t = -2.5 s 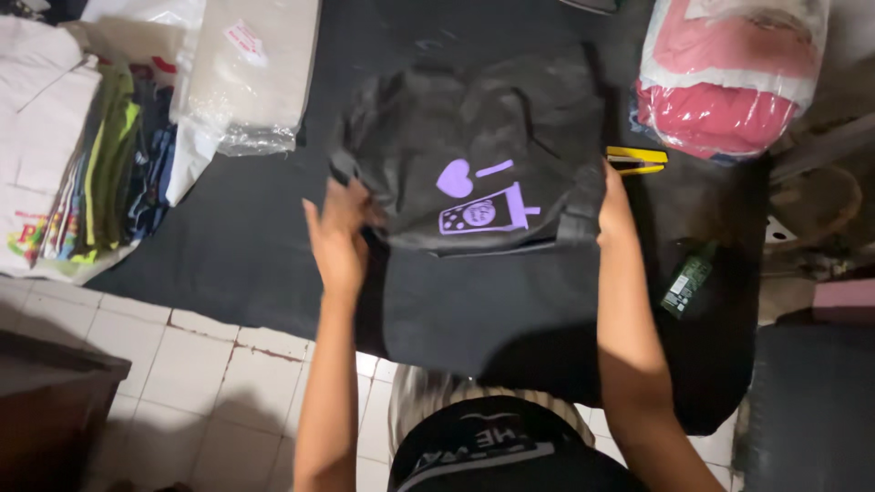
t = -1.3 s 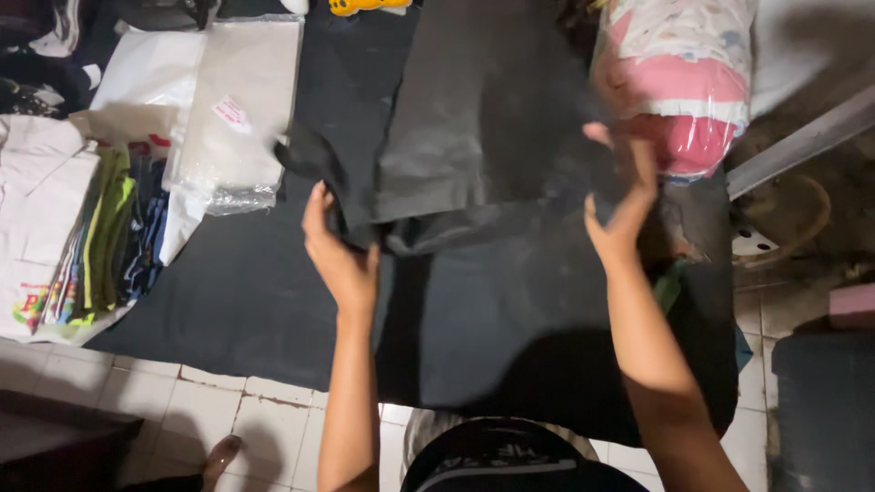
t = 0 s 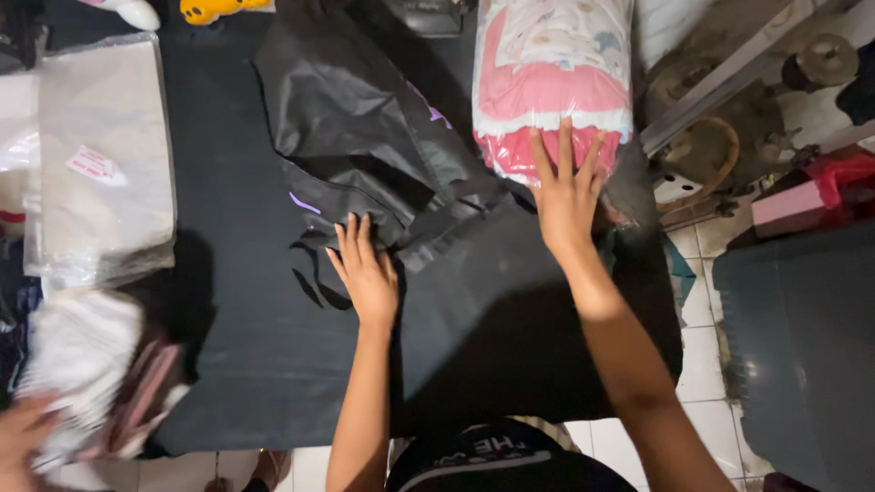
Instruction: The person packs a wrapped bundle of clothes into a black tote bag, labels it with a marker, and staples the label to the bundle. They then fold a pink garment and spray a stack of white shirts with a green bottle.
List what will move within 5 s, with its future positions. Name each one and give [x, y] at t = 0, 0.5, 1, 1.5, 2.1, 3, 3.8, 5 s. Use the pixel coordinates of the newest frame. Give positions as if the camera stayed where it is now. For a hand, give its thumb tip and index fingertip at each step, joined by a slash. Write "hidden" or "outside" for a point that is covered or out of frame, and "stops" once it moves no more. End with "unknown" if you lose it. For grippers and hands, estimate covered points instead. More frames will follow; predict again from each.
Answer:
plastic-wrapped bundle of clothes: [554, 75] [526, 164] [539, 170] [516, 198] [480, 152] [489, 145] [577, 119] [577, 119]
left hand: [380, 255]/[364, 219] [371, 266]/[350, 234] [486, 288]/[445, 248] [522, 304]/[504, 251] [420, 195]/[370, 158] [494, 251]/[454, 200] outside outside
right hand: [533, 187]/[534, 133] [558, 226]/[604, 185] [526, 225]/[578, 188] [611, 173]/[643, 137] [584, 226]/[608, 202] [534, 220]/[566, 185] outside unknown

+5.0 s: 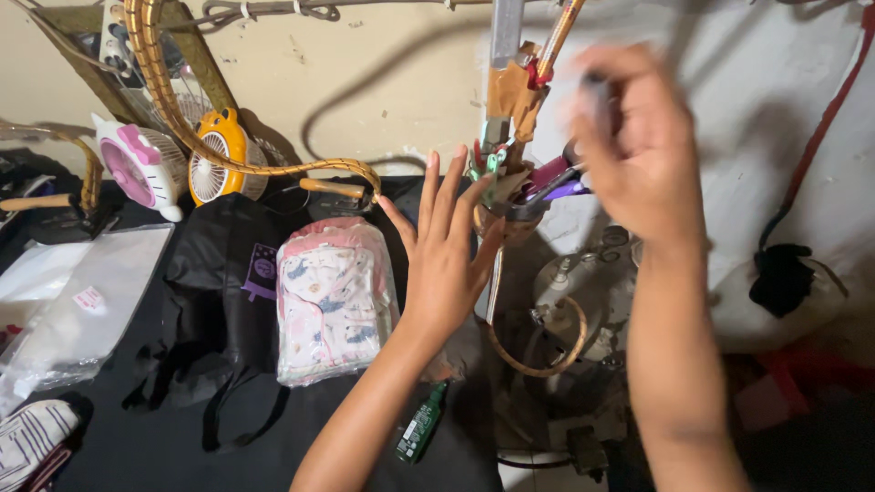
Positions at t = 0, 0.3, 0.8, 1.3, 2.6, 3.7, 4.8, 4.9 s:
white permanent marker: [596, 109] [587, 170] [597, 147] [576, 165] [405, 409] [412, 392] [376, 366] [379, 360]
left hand: [500, 227]/[486, 178] [497, 237]/[482, 173] [498, 243]/[483, 180] [496, 249]/[485, 189] [326, 432]/[318, 413] [312, 415]/[316, 418] [347, 412]/[355, 422] [346, 406]/[359, 425]
right hand: [575, 102]/[577, 70] [529, 174]/[508, 159] [538, 197]/[510, 186] [555, 189]/[518, 173] [404, 356]/[388, 390] [403, 388]/[404, 391] [368, 357]/[366, 371] [372, 352]/[369, 365]

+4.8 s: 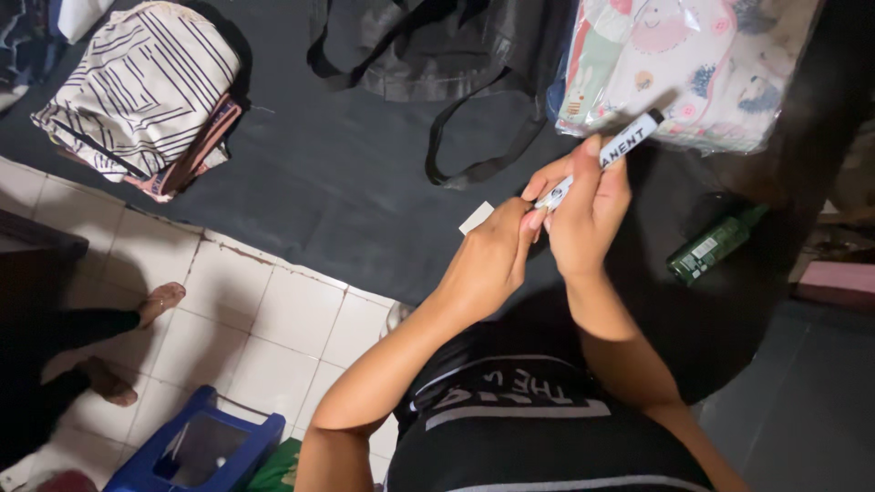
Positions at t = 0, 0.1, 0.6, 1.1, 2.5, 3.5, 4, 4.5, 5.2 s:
white permanent marker: [596, 161] [608, 156] [623, 153] [734, 127] [602, 221] [546, 222] [548, 223] stops
small white paper label: [477, 219] [477, 219] [477, 219] [477, 219] [509, 214] stops
left hand: [536, 214]/[528, 221] [539, 206]/[535, 227] [561, 206]/[572, 235] [530, 202]/[545, 238] [481, 220]/[465, 202] [485, 226]/[474, 197] [486, 226]/[479, 204] [484, 229]/[489, 199] [486, 230]/[490, 201]
right hand: [595, 144]/[570, 159] [607, 139]/[578, 151] [631, 129]/[603, 150] [743, 98]/[707, 117] [580, 202]/[558, 205] [506, 215]/[520, 220] [509, 214]/[524, 220] [507, 211]/[520, 216] [508, 210]/[521, 213]

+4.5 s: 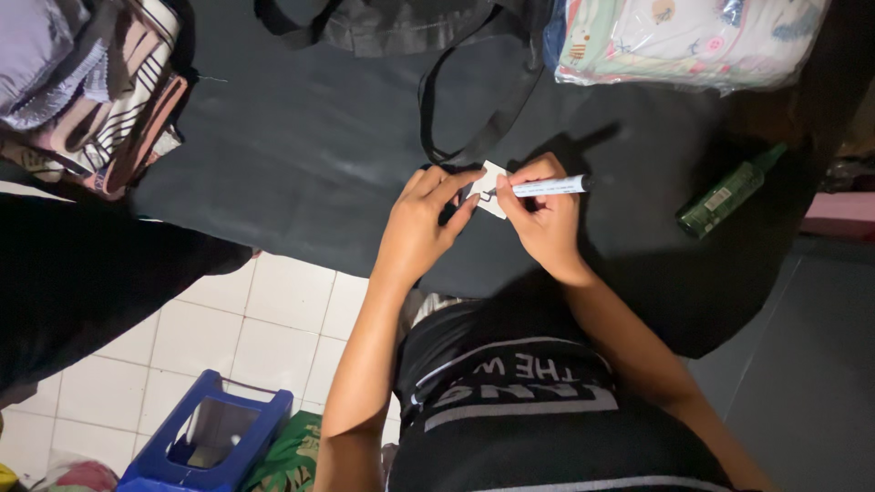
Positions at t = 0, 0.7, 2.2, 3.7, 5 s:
white permanent marker: [544, 186] [549, 185] [556, 184] [665, 230] [719, 263]
small white paper label: [491, 189] [492, 188] [496, 190] [608, 238] [623, 237]
left hand: [476, 204]/[479, 171] [478, 205]/[480, 173] [480, 204]/[482, 175] [584, 249]/[581, 221] [568, 236]/[566, 202]
right hand: [499, 181]/[514, 185] [501, 180]/[515, 182] [511, 171]/[527, 179] [628, 210]/[641, 219] [725, 245]/[715, 233]

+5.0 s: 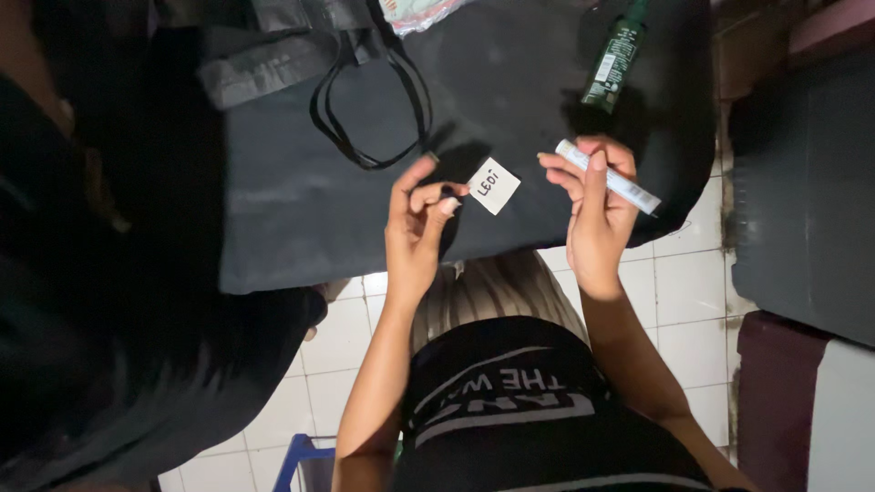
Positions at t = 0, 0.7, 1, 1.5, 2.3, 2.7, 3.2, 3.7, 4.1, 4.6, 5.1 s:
black tote bag with purple print: [294, 48] [294, 48] [294, 48] [294, 48] [294, 48] [294, 48] outside outside outside outside outside
white permanent marker: [607, 178] [578, 216] [568, 211] [580, 140] [433, 112] stops
small white paper label: [492, 186] [492, 186] [492, 186] [476, 205] [410, 202] [255, 227] [92, 237] [71, 215] outside outside outside
left hand: [448, 200]/[437, 168] [493, 222]/[495, 204] [501, 231]/[507, 218] [479, 209]/[450, 173] [412, 219]/[390, 197] [255, 245]/[248, 234] [97, 255]/[93, 246] [71, 231]/[71, 221] outside outside outside
right hand: [596, 160]/[586, 151] [551, 200]/[548, 207] [535, 200]/[530, 215] [557, 124]/[595, 94] [426, 200]/[426, 194] [250, 178]/[200, 99] [58, 30]/outside [163, 39]/outside [57, 92]/outside [3, 114]/outside outside

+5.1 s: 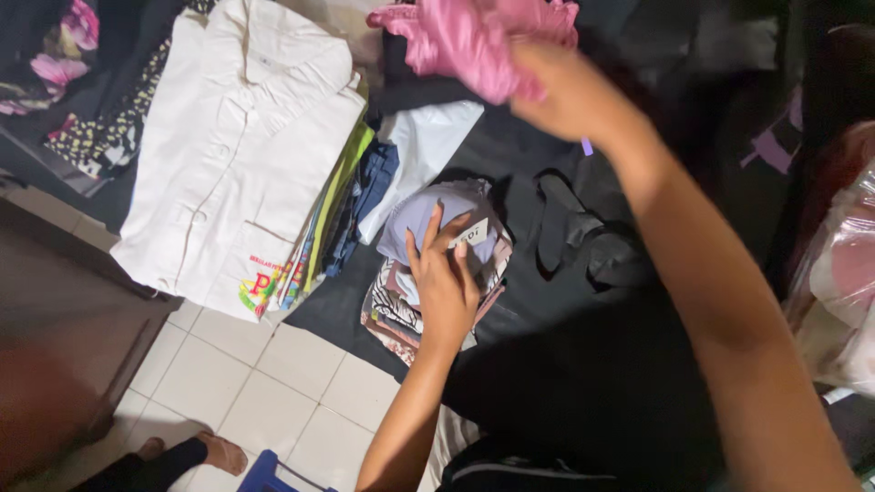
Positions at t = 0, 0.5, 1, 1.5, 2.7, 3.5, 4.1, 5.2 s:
plastic-wrapped bundle of clothes: [837, 267] [837, 267] [837, 267] [837, 267] outside outside outside outside
small white paper label: [468, 235] [428, 230] hidden hidden [789, 310] outside [874, 238] [841, 236]
pink satin garment: [479, 41] [528, 78] stops
small stack of folded patterned clothes: [437, 267] [464, 236] [509, 257] [551, 279] [606, 297] stops
left hand: [460, 245]/[457, 236] [412, 235]/[409, 224] [484, 277]/[484, 263] [516, 296]/[496, 279] [784, 320]/[779, 302] outside [861, 240]/[849, 244] [832, 240]/[821, 238]
right hand: [517, 108]/[508, 57] [506, 221]/[520, 202] [526, 234]/[548, 200] [537, 247]/[599, 208] outside outside outside outside

